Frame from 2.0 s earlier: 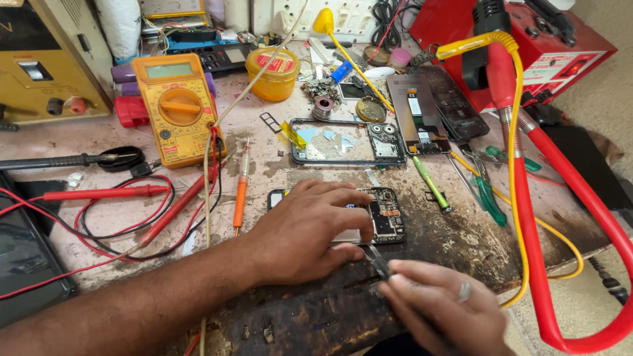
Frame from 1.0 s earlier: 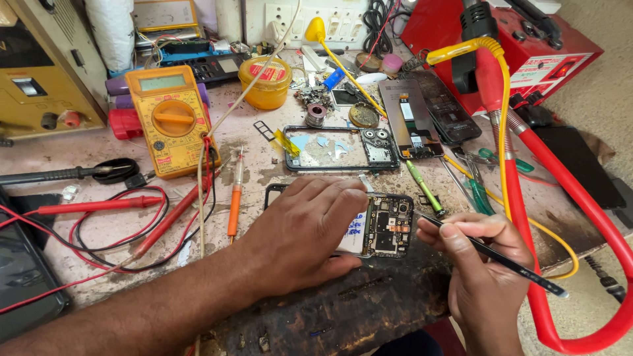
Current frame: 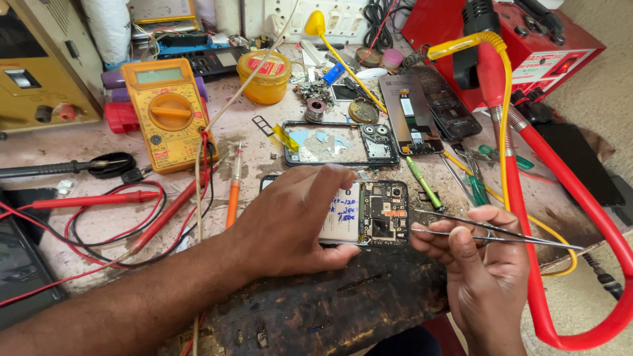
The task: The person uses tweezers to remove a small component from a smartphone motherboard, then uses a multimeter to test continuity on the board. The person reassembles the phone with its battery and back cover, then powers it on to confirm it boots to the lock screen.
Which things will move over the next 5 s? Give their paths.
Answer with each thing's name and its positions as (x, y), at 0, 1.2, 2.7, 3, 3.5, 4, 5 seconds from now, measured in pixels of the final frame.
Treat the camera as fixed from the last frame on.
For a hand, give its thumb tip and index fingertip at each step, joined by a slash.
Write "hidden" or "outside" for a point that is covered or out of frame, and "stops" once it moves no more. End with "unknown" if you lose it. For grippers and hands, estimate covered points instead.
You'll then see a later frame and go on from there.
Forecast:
black metal tweezers: (494, 232) (487, 239) (459, 289) (499, 256) (499, 214) (487, 218) (449, 135)
left hand: (351, 252)/(346, 181) (355, 249)/(355, 172) (352, 260)/(363, 176) (350, 260)/(366, 180) (351, 267)/(368, 183) (349, 269)/(367, 185) (347, 265)/(367, 201)
right hand: (462, 231)/(472, 213) (456, 238)/(472, 223) (414, 263)/(441, 253) (448, 233)/(481, 224) (438, 207)/(469, 196) (426, 212)/(451, 197) (413, 176)/(417, 148)

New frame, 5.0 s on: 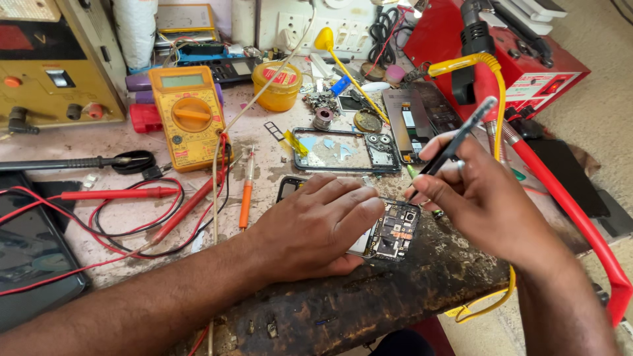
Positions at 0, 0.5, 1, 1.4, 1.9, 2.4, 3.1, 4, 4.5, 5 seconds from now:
black metal tweezers: (453, 146) (458, 153) (453, 180) (444, 148) (447, 142) (448, 151) (405, 185) stops
opened smartphone body with white battery: (353, 221) (352, 221) (350, 222) (352, 220) (353, 221) (348, 221) (343, 221) (315, 215) (332, 222) (330, 204)
smartphone motherboard: (397, 230) (397, 230) (397, 230) (397, 230) (397, 230) (397, 230) (387, 227) (434, 212) (437, 208) (440, 208)
left hand: (357, 262)/(378, 203) (358, 263)/(375, 198) (358, 264)/(373, 197) (356, 262)/(377, 206) (357, 263)/(375, 206) (357, 263)/(384, 195) (357, 260)/(381, 192) (329, 244)/(336, 176) (354, 256)/(355, 171) (348, 234)/(344, 173)
right hand: (419, 183)/(424, 157) (429, 187)/(432, 162) (418, 201)/(428, 178) (415, 188)/(419, 167) (422, 178)/(420, 158) (420, 180)/(420, 159) (412, 210)/(412, 198) (450, 215)/(459, 205) (455, 214)/(466, 204) (460, 215)/(472, 205)

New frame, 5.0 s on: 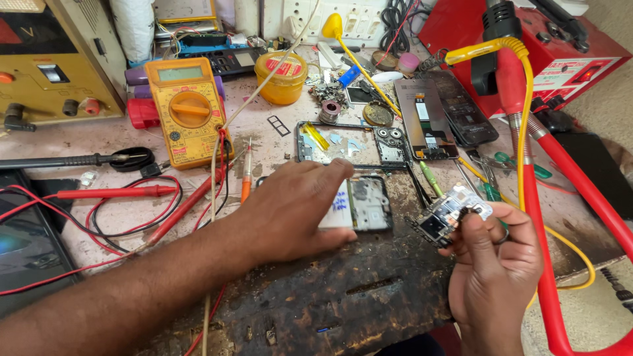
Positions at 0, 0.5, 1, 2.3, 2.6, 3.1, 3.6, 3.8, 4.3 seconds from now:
opened smartphone body with white battery: (331, 203) (315, 182) stops
smartphone motherboard: (451, 214) (425, 221) (392, 226) (385, 217) (385, 217) (403, 224) (380, 208) (385, 210) (387, 213)
left hand: (349, 237)/(345, 171) (372, 222)/(361, 178) (368, 206)/(380, 182) (362, 248)/(366, 192) (363, 249)/(367, 191) (370, 251)/(369, 240) (357, 224)/(360, 221) (363, 232)/(361, 229) (357, 226)/(362, 213)
right hand: (473, 218)/(487, 208) (443, 230)/(461, 220) (421, 249)/(431, 226) (400, 262)/(421, 201) (404, 261)/(421, 208) (420, 242)/(439, 230) (398, 270)/(427, 204) (393, 253)/(405, 216) (420, 237)/(418, 201)

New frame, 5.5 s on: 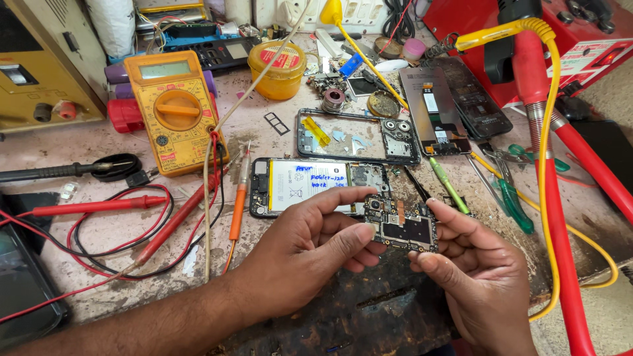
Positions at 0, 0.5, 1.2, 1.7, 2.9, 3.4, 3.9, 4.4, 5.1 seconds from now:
smartphone motherboard: (401, 223) (402, 222) (397, 225) (391, 232) (402, 231) (402, 231) (370, 246) (371, 266) (374, 275)
left hand: (363, 230)/(375, 197) (363, 233)/(380, 187) (364, 237)/(377, 195) (359, 231)/(375, 199) (368, 227)/(374, 245) (368, 231)/(377, 245) (351, 210)/(345, 211) (374, 209)/(366, 199) (244, 202)/(193, 187)
right hand: (423, 257)/(435, 207) (421, 260)/(437, 203) (414, 262)/(434, 204) (413, 266)/(429, 210) (436, 245)/(427, 247) (435, 247)/(426, 234) (405, 256)/(398, 242) (405, 256)/(395, 240) (401, 266)/(399, 251)

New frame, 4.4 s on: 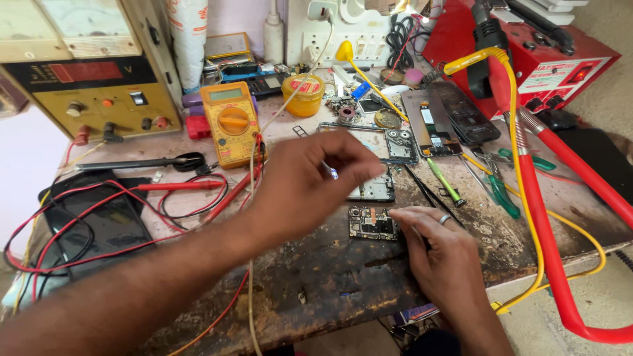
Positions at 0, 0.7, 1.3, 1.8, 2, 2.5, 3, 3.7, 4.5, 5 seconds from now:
red test probe with red-yellow wire: (178, 186) (178, 186) (178, 186) (178, 186) (178, 186) (178, 186) (178, 186) (298, 184) (275, 173) (237, 148)
off-white charging cable: (253, 158) (253, 158) (247, 149) (229, 143) (226, 146) (225, 178) (302, 154) stops
left hand: (370, 172)/(366, 168) (279, 183)/(242, 173) (244, 161)/(242, 155) (229, 148)/(229, 141) (228, 147)/(230, 138) (248, 146)/(232, 123) (295, 186)/(298, 184) (296, 199)/(279, 205) (277, 189)/(265, 174) (228, 143)/(249, 147)
right hand: (405, 223)/(397, 210) (402, 231)/(401, 219) (288, 221)/(266, 203) (272, 217)/(239, 202) (268, 218)/(240, 203) (311, 208)/(292, 200) (519, 59)/(514, 24) (482, 132)/(492, 94) (542, 115)/(527, 122) (439, 282)/(430, 279)

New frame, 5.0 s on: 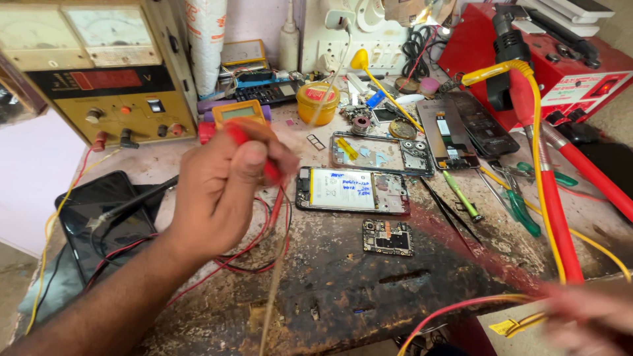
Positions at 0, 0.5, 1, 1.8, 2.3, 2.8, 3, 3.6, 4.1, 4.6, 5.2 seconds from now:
orange test probe with clear tip: hidden (485, 299) (501, 260) (487, 273) (504, 260) (501, 261) (480, 275) (494, 263) stops
red test probe with red-yellow wire: (254, 153) (323, 189) (345, 212) stops
left hand: (256, 151)/(273, 155) (264, 137)/(347, 185) (368, 223)/(362, 226) (372, 226)/(367, 226) stops
right hand: (455, 296)/(446, 291) (602, 324)/(517, 264) (472, 246)/(487, 247) (463, 266)/(468, 251) (488, 259)/(473, 251) (489, 250)/(464, 246) (457, 268)/(453, 254) (464, 262)/(460, 255) stops

